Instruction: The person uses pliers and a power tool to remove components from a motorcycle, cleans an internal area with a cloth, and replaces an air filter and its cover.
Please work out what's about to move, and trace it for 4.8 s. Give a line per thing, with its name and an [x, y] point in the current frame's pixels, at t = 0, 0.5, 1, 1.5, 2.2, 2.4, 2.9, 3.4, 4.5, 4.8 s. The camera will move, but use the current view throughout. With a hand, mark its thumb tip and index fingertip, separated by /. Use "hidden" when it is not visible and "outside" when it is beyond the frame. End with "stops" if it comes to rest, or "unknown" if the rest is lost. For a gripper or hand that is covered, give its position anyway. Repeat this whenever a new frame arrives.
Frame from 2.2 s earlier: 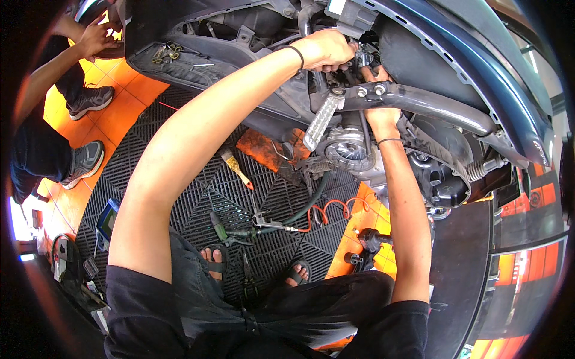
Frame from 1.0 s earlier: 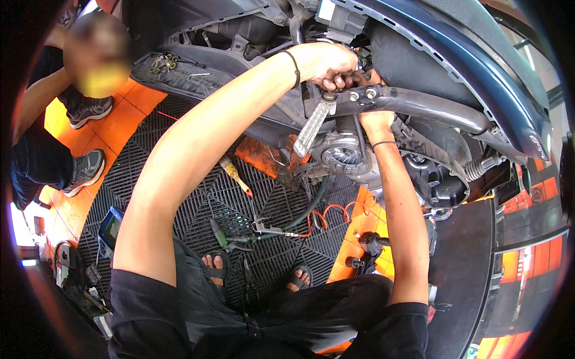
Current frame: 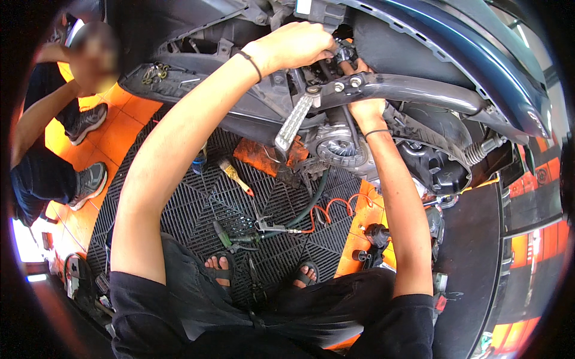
thin metal hex key: hidden [313, 41] [208, 64] [211, 78] stops
short black rubber hose: [351, 128] [351, 128] [351, 128] [351, 128] [345, 118] [355, 119] [384, 108] [376, 104] [377, 106] [373, 108]
left hand: [328, 56]/[329, 50] [306, 37]/[299, 34] [193, 70]/[189, 74] outside [341, 126]/[333, 127] [345, 122]/[343, 122] [385, 112]/[378, 110] [386, 111]/[381, 114] [395, 115]/[380, 122] [393, 114]/[383, 118]
right hand: [343, 80]/[343, 63] [341, 91]/[338, 67] [361, 114]/[363, 92] [339, 158]/[351, 140] [338, 180]/[348, 169] [347, 169]/[364, 154] [394, 125]/[397, 118] [393, 124]/[398, 119] [446, 133]/[448, 131] [445, 138]/[448, 134]

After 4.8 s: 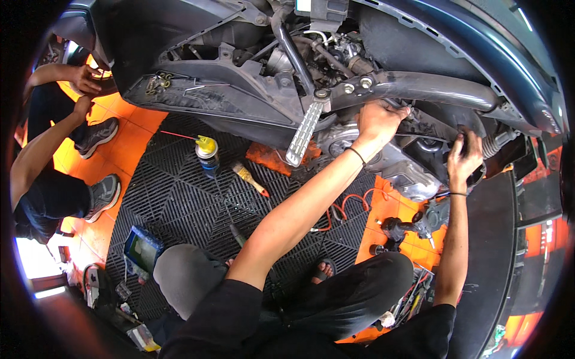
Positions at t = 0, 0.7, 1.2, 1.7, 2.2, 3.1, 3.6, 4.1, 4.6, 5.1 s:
red pleated air filter: hidden hidden [458, 294] [458, 294] [458, 294] [454, 284] [426, 275] [439, 261] [420, 210] [414, 214]
black cloth: [393, 246] [393, 246] [372, 262] [382, 257] [374, 262] [380, 260] [397, 261] [405, 253] stops
left hand: [409, 110]/[398, 114] [392, 94]/[379, 103] [413, 169]/[405, 150] [385, 279]/[391, 269] [360, 285]/[362, 279] [360, 272]/[362, 268] [392, 277]/[386, 278] [394, 274]/[403, 262] [403, 235]/[420, 226] [400, 237]/[417, 226]
right hand: [461, 133]/[464, 128] [461, 218]/[474, 205] [353, 295]/[374, 289] [377, 285]/[379, 285] [390, 292]/[389, 289] [434, 298]/[435, 296] [382, 306]/[383, 293] [415, 276]/[419, 272] [399, 231]/[417, 223] [400, 233]/[416, 225]

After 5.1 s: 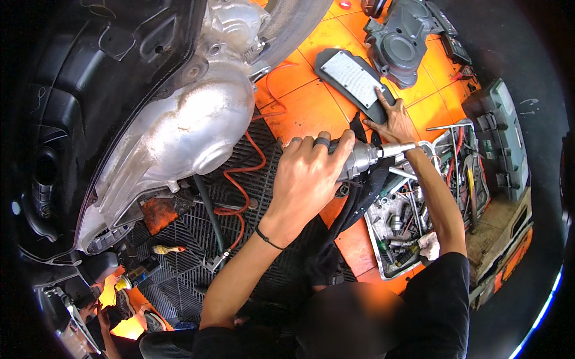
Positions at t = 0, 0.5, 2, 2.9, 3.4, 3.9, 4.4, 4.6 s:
red pleated air filter: [353, 83] [349, 78] [463, 194] outside [31, 226] [33, 171] [29, 175] [51, 124]
cordless impact wrench: [349, 160] [345, 159] [369, 86] [363, 100] stops
left hand: [337, 174]/[349, 133] [338, 175]/[344, 133] [372, 109]/[360, 70] [139, 298]/[116, 249] unknown
right hand: [369, 118]/[383, 84] [364, 115]/[376, 81] [463, 231]/[424, 209] [326, 271]/[298, 206] [172, 104]/[169, 97] [195, 62]/[193, 67] [168, 71]/[171, 79] [182, 69]/[187, 65]

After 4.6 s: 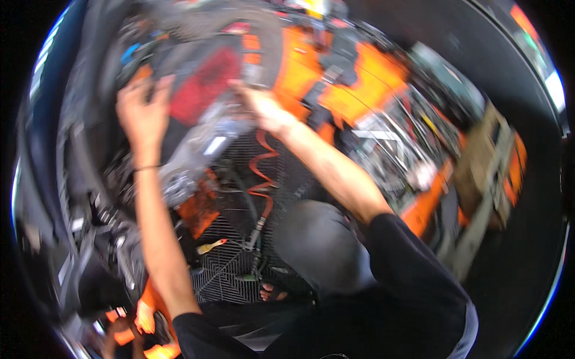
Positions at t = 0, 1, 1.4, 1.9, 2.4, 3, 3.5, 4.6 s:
red pleated air filter: [198, 85] [190, 86] [193, 99] [192, 90] hidden hidden hidden hidden
black air filter cover: [447, 224] [441, 223] [438, 220] [355, 136] [195, 129] [184, 130] [190, 126] [163, 133]
left hand: [167, 78]/[152, 86] [145, 90]/[148, 77] [169, 78]/[157, 80] [174, 69]/[173, 65] [191, 57]/[188, 55] [190, 48]/[189, 48] [168, 58]/[166, 53] [199, 151]/[141, 124]
right hand: [234, 84]/[230, 89] [430, 228]/[456, 230] [429, 227]/[461, 224] [372, 166]/[400, 126] [247, 120]/[210, 96] [231, 110]/[190, 95] [238, 104]/[185, 102] [223, 109]/[182, 115]

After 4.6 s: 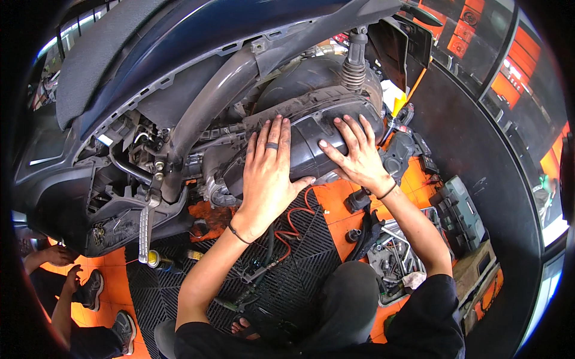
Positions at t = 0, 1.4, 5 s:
black air filter cover: [307, 148] [307, 142] [269, 147]
left hand: [308, 181]/[287, 121] [352, 140]/[311, 116] [279, 124]/[240, 108]
right hand: [336, 161]/[317, 144] [370, 104]/[366, 87] [374, 251]/[371, 250]

